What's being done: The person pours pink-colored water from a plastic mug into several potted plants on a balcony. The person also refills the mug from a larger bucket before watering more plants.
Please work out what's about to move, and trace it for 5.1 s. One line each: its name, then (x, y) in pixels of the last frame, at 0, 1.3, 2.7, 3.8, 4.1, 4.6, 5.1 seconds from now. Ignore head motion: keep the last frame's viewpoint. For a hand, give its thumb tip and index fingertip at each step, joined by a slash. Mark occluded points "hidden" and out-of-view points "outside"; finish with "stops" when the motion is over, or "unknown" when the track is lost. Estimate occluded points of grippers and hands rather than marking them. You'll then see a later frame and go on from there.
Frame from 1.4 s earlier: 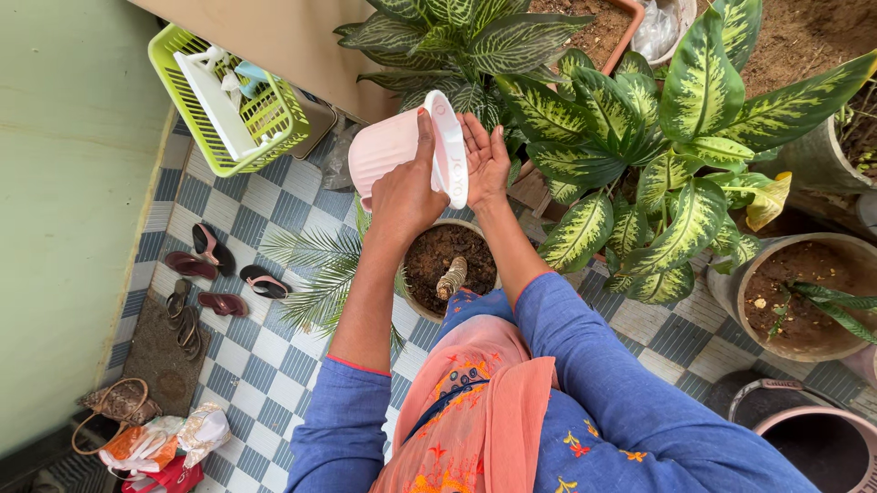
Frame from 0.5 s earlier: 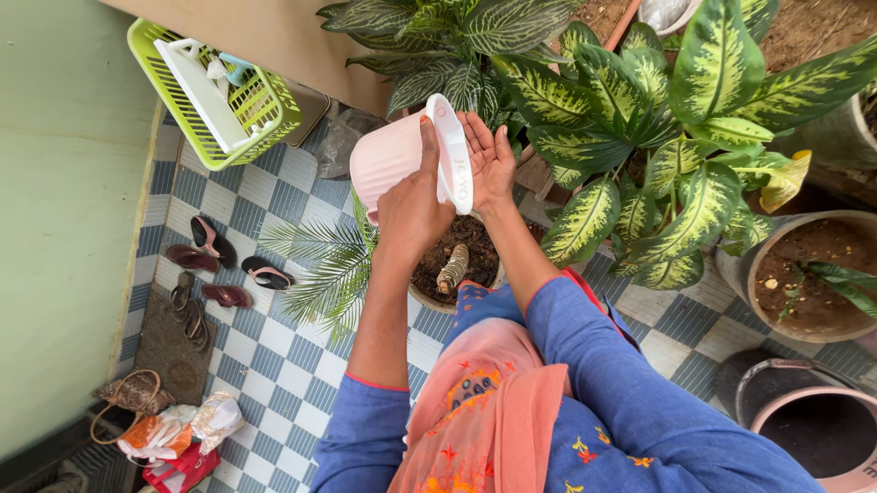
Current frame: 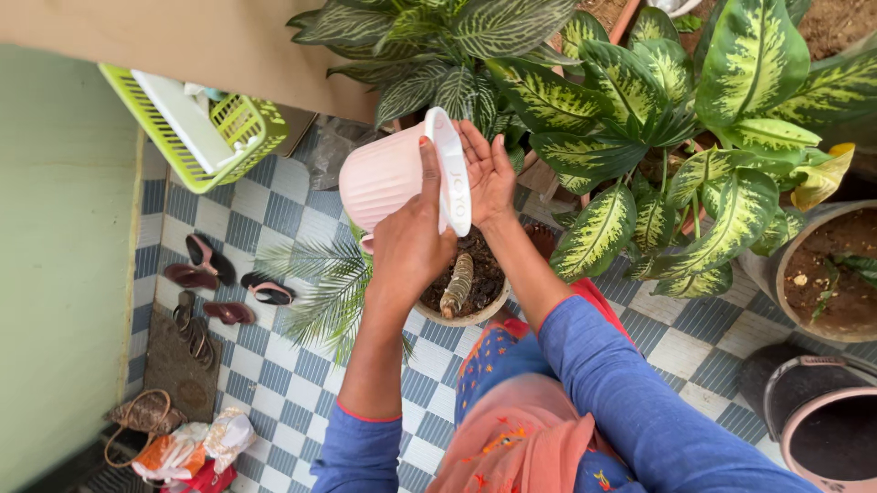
pink plastic mug with white rim: (404, 177) (409, 160) (411, 158) (408, 163) (409, 161) stops
left hand: (444, 230)/(414, 139) (444, 219)/(408, 124) (445, 220)/(404, 130) (445, 224)/(403, 134) (451, 223)/(409, 133) (457, 226)/(420, 135) (462, 228)/(434, 139)
right hand: (503, 131)/(461, 117) (508, 120)/(465, 101) (513, 118)/(471, 99) (511, 123)/(470, 104) (510, 122)/(469, 104) (511, 125)/(471, 107) (513, 128)/(474, 111)

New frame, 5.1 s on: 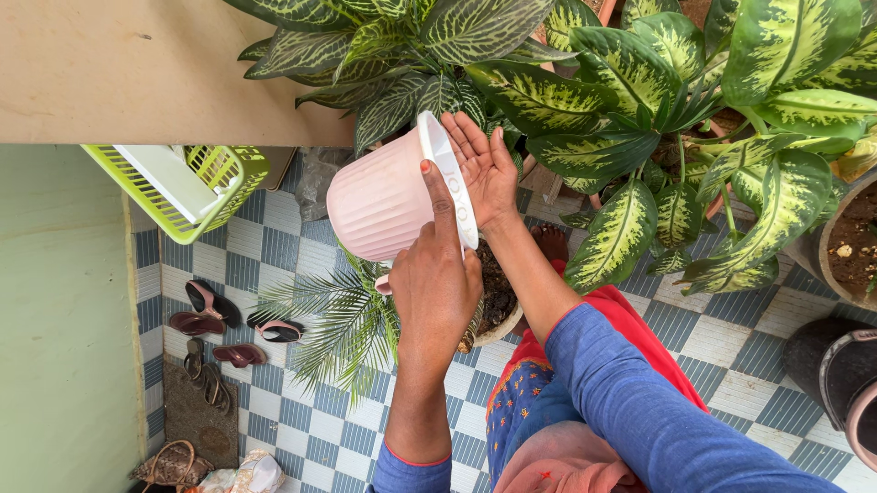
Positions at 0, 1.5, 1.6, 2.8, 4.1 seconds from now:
left hand: (462, 254)/(416, 168) (477, 252)/(431, 168) (479, 252)/(431, 168) (482, 251)/(426, 163) (474, 249)/(438, 161)

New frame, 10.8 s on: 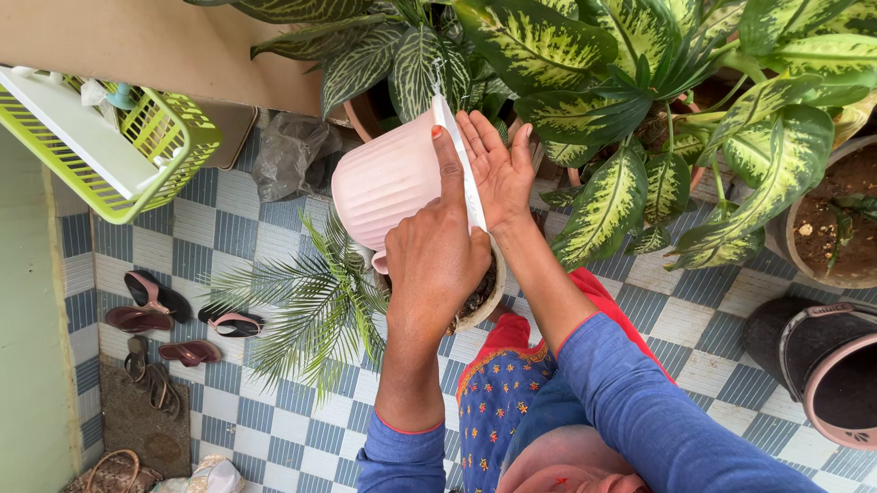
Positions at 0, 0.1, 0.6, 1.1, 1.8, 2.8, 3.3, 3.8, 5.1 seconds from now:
pink plastic mug with white rim: (406, 179) (406, 182) (410, 215) (435, 307) (456, 490) (457, 470) (464, 442) (466, 449) (472, 446)
left hand: (470, 232)/(422, 129) (473, 234)/(423, 132) (475, 265)/(417, 172) (484, 363)/(409, 292) outside/(412, 459) (499, 491)/(425, 421) (504, 453)/(442, 380) (507, 463)/(441, 385) (508, 465)/(448, 388)
right hand: (533, 128)/(470, 113) (532, 129)/(469, 114) (540, 137)/(471, 122) (571, 184)/(496, 175) (549, 340)/(487, 333) (530, 342)/(475, 340) (536, 332)/(481, 326) (537, 338)/(486, 326) (546, 343)/(491, 327)

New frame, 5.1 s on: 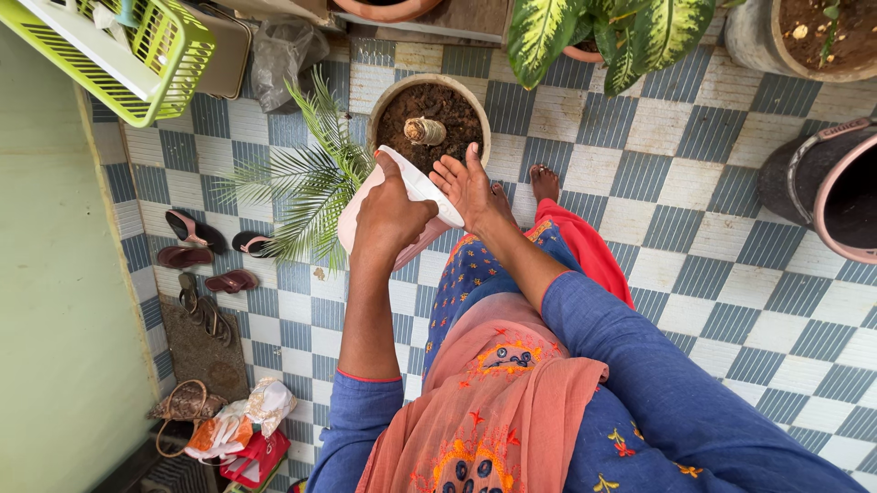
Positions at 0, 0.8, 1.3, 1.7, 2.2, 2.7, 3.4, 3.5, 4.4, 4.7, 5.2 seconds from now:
pink plastic mug with white rim: (397, 205) (429, 180) (436, 159) (476, 136) (555, 143) (769, 177) outside outside outside outside (857, 227)
left hand: (428, 213)/(372, 160) (417, 241)/(368, 179) (434, 221)/(375, 170) (459, 202)/(415, 138) (519, 203)/(496, 122) (711, 230)/(712, 144) outside outside outside outside (805, 254)/(792, 245)
right hand: (479, 143)/(441, 157) (468, 128)/(460, 113) (474, 128)/(475, 99) (530, 109)/(526, 82) (612, 139)/(615, 106) (840, 192)/(830, 158) outside outside outside outside outside

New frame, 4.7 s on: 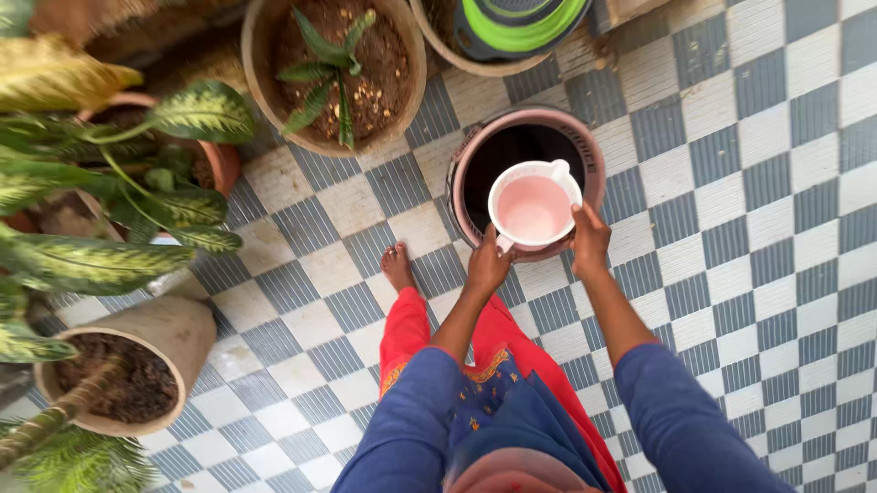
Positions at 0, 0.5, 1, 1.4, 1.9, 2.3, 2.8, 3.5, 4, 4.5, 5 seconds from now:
pink plastic mug with white rim: (534, 205) (520, 203) (513, 204) (515, 205) (493, 207) (476, 210) (497, 197) (504, 150) (494, 142) (319, 182) (125, 281)
left hand: (514, 253)/(495, 221) (512, 244)/(504, 239) (514, 244)/(510, 244) (513, 245)/(514, 244) (514, 246)/(516, 244) (511, 239)/(506, 238) (498, 229)/(497, 231) (495, 191)/(490, 193) (485, 178)/(487, 181) (330, 214)/(338, 214) (150, 306)/(169, 303)
right hand: (573, 200)/(577, 191) (533, 177)/(530, 178) (496, 177)/(502, 176) (480, 188)/(487, 189) (471, 204)/(467, 196) (488, 184)/(481, 176) (518, 181)/(512, 177) (552, 147)/(548, 138) (546, 138)/(539, 115) (338, 183)/(338, 159) (119, 282)/(131, 257)

